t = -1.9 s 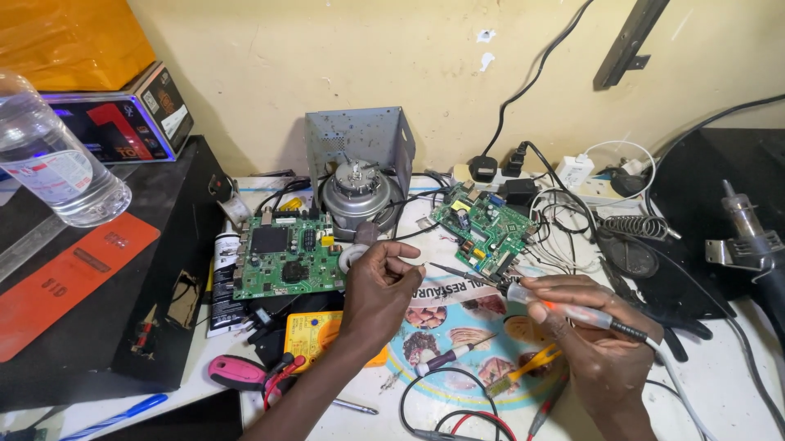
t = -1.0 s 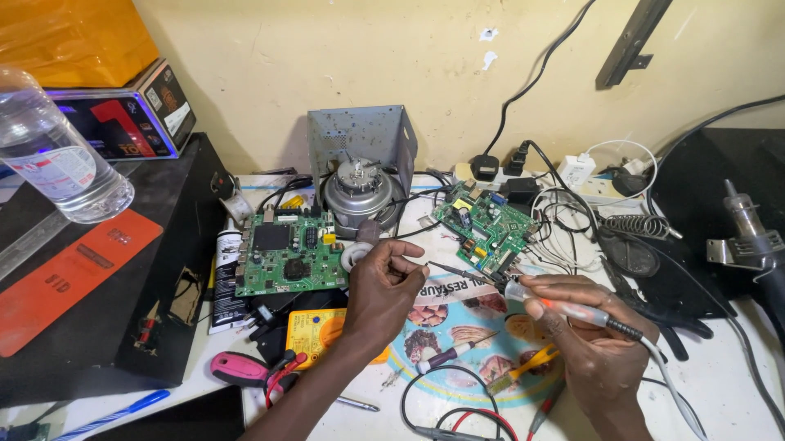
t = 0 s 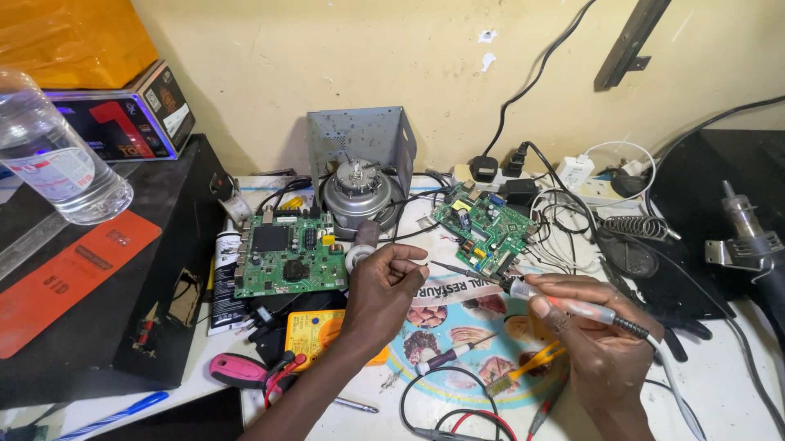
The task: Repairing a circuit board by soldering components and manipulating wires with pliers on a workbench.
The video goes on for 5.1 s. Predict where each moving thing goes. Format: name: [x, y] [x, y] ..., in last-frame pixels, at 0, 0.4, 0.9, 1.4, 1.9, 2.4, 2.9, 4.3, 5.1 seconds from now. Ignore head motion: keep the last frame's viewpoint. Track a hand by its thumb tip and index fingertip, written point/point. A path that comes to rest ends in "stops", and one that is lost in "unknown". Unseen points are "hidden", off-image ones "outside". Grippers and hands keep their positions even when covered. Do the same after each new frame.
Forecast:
soldering iron with translucent handle: [562, 303] [550, 309] [581, 290] [600, 289] [579, 299] [572, 300] [582, 290] [571, 300] [520, 319]
left hand: [424, 269]/[427, 257] [423, 270]/[423, 255] [421, 266]/[427, 260] [429, 275]/[437, 269] [424, 272]/[420, 259] [427, 275]/[422, 262] [429, 273]/[425, 259] [437, 281]/[436, 272] [480, 302]/[480, 282]
right hand: [538, 303]/[545, 296] [522, 304]/[526, 301] [567, 285]/[571, 275] [595, 287]/[593, 276] [564, 303]/[574, 300] [557, 303]/[570, 300] [567, 290]/[576, 284] [563, 286]/[546, 276] [507, 308]/[496, 292]

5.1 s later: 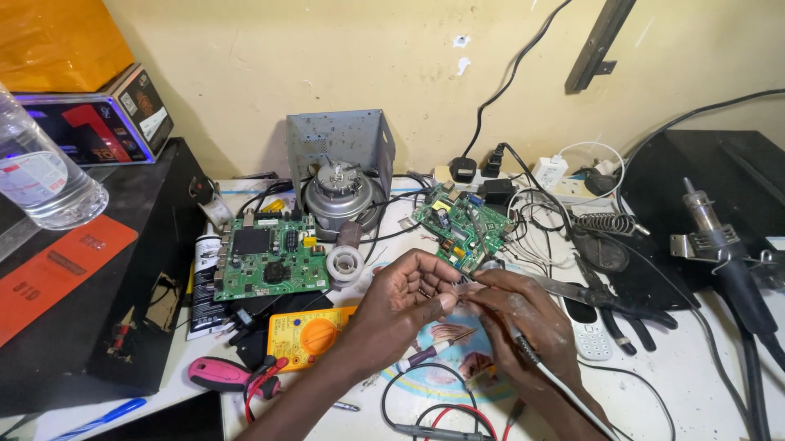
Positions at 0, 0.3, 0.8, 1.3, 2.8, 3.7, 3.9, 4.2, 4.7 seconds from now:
soldering iron with translucent handle: [493, 315] [618, 265] [737, 259] [664, 254] stops
black-handled needle-nose pliers: [616, 316] [616, 316] [616, 316] [616, 316] [607, 310] [553, 282] [503, 291] [484, 294] [458, 301]
black-handled knife: [589, 295] [589, 295] [589, 295] [558, 298] [549, 307] stops
left hand: [456, 300]/[456, 281] [415, 271]/[422, 263] [407, 271]/[418, 263] [408, 270]/[417, 261] [423, 280]/[427, 271] [423, 282]/[421, 270] stops
right hand: [482, 305]/[470, 290] [606, 260]/[612, 244] [727, 244]/[729, 244] [564, 268]/[573, 255] [614, 293]/[611, 296] [532, 292]/[545, 301] [494, 302]/[496, 329] [481, 310]/[489, 340] [456, 310]/[469, 345]

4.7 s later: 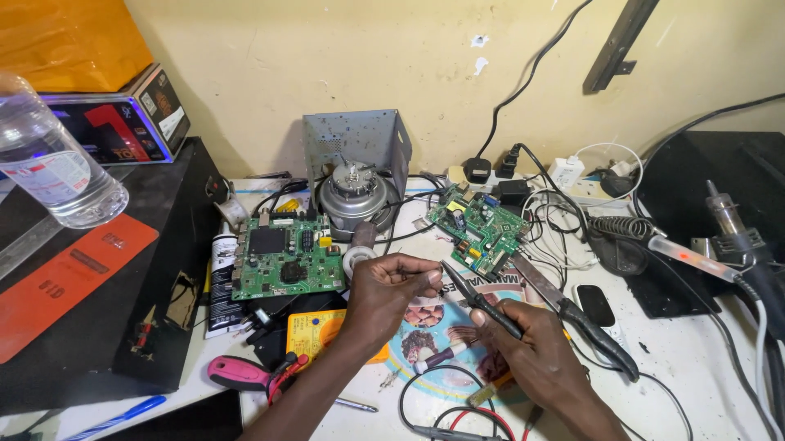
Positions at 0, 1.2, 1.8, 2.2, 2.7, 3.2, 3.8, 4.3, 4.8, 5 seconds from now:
left hand: [438, 276]/[439, 266] [436, 276]/[434, 268] [435, 274]/[421, 256] [434, 272]/[418, 254] [432, 277]/[421, 255] [434, 272]/[432, 246] [428, 264]/[432, 249] [431, 265]/[428, 259] [428, 266]/[416, 260] [431, 269]/[421, 260]
right hand: [474, 311]/[486, 345] [467, 315]/[469, 337] [471, 317]/[484, 333] [468, 318]/[492, 333] [474, 315]/[490, 328] [484, 308]/[489, 324] [478, 308]/[500, 336] [468, 310]/[486, 342] [470, 312]/[488, 333] [472, 311]/[485, 325]

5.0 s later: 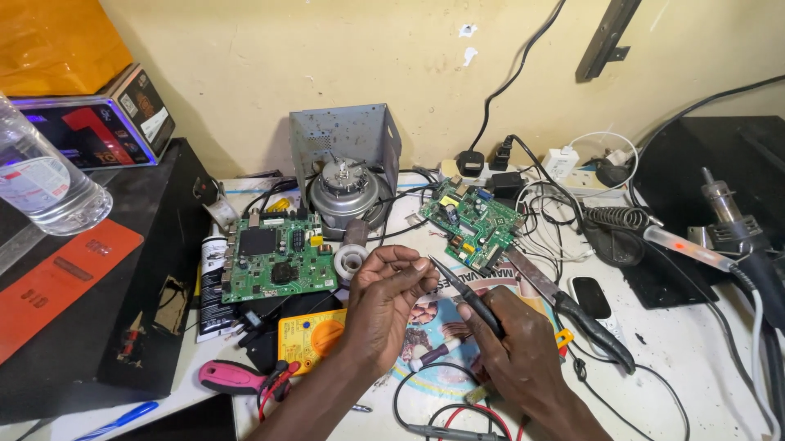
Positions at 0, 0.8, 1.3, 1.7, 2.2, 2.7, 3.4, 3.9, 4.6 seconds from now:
black-handled needle-nose pliers: [469, 295] [476, 296] [479, 297] [488, 294] [485, 295] [481, 294] [485, 295] [492, 282] [483, 307]
tiny electronic component with wire leads: [429, 258] [436, 259] [439, 261] [441, 262] [444, 263] [444, 259] [448, 264] hidden hidden
left hand: [424, 268]/[413, 259] [435, 267]/[426, 251] [440, 273]/[429, 254] [434, 261]/[441, 250] [442, 270]/[444, 269] [438, 264]/[443, 262] [449, 272]/[448, 274] [444, 267]/[445, 262] [438, 261]/[442, 259]
right hand: [466, 310]/[481, 323] [470, 311]/[478, 309] [471, 313]/[493, 327] [477, 304]/[491, 322] [475, 307]/[483, 318] [471, 306]/[493, 333] [476, 310]/[492, 324] [488, 298]/[487, 315] [466, 316]/[494, 315]

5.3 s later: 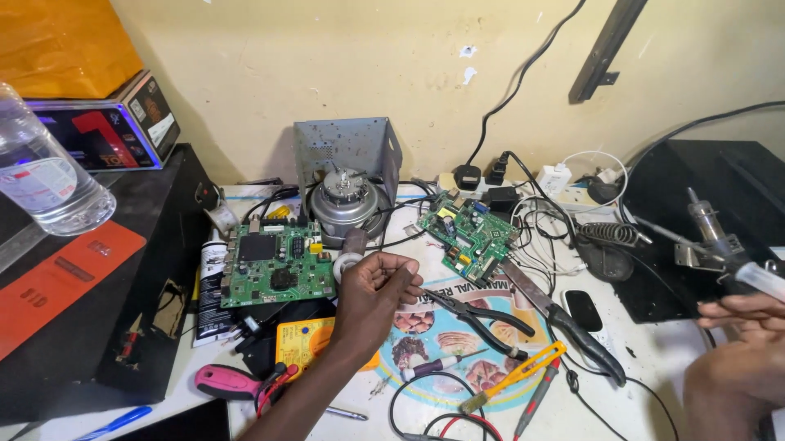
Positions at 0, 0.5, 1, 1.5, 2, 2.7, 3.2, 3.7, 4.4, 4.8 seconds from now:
soldering iron with translucent handle: [761, 279] [523, 331] [508, 342] [509, 342] [526, 334] [517, 333] [519, 341] [532, 312] [505, 309] [510, 315]
left hand: [413, 266]/[415, 269] [402, 262]/[406, 266] [398, 263]/[401, 262] [399, 263]/[402, 264] [402, 265]/[403, 263] [401, 264]/[403, 268] [399, 261]/[403, 272] [414, 280]/[415, 285] [410, 312]/[418, 312] [424, 317]/[423, 307]
right hand: [760, 339]/[729, 305] [503, 319]/[515, 302] [490, 331]/[504, 312] [490, 328]/[502, 314] [506, 323]/[518, 312] [497, 316]/[504, 311] [500, 330]/[507, 318] [512, 301]/[502, 278] [482, 321]/[472, 282] [492, 306]/[476, 286]

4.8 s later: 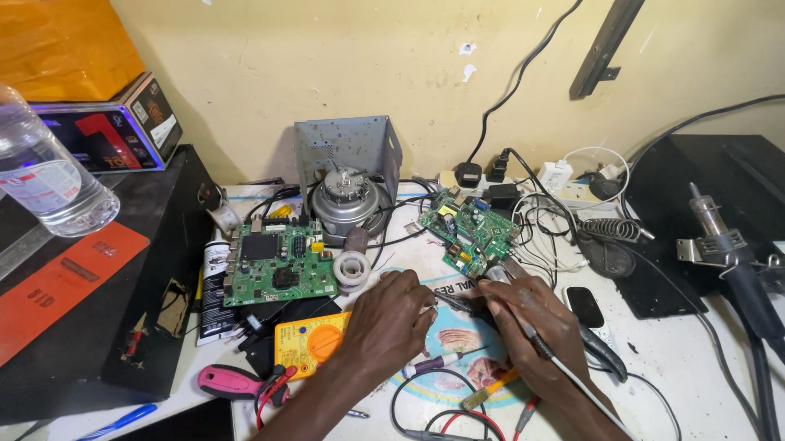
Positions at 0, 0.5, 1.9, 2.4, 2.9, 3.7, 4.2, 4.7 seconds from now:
soldering iron with translucent handle: [515, 309] [702, 287] [671, 279] stops
black-handled needle-nose pliers: [472, 309] [472, 309] hidden hidden hidden [485, 314] [535, 286] [486, 298]
left hand: [429, 313]/[428, 303] [429, 299]/[426, 302] [468, 306]/[463, 298] [477, 314]/[480, 304] [468, 310]/[465, 311] [422, 270]/[423, 271] [425, 277]/[431, 262] [423, 271]/[431, 269]
right hand: [497, 301]/[481, 281] [698, 262]/[714, 275] [478, 317]/[478, 317] [490, 310]/[491, 306] [474, 321]/[479, 312] [481, 326]/[490, 314] [550, 275]/[544, 288] [476, 311]/[473, 312]

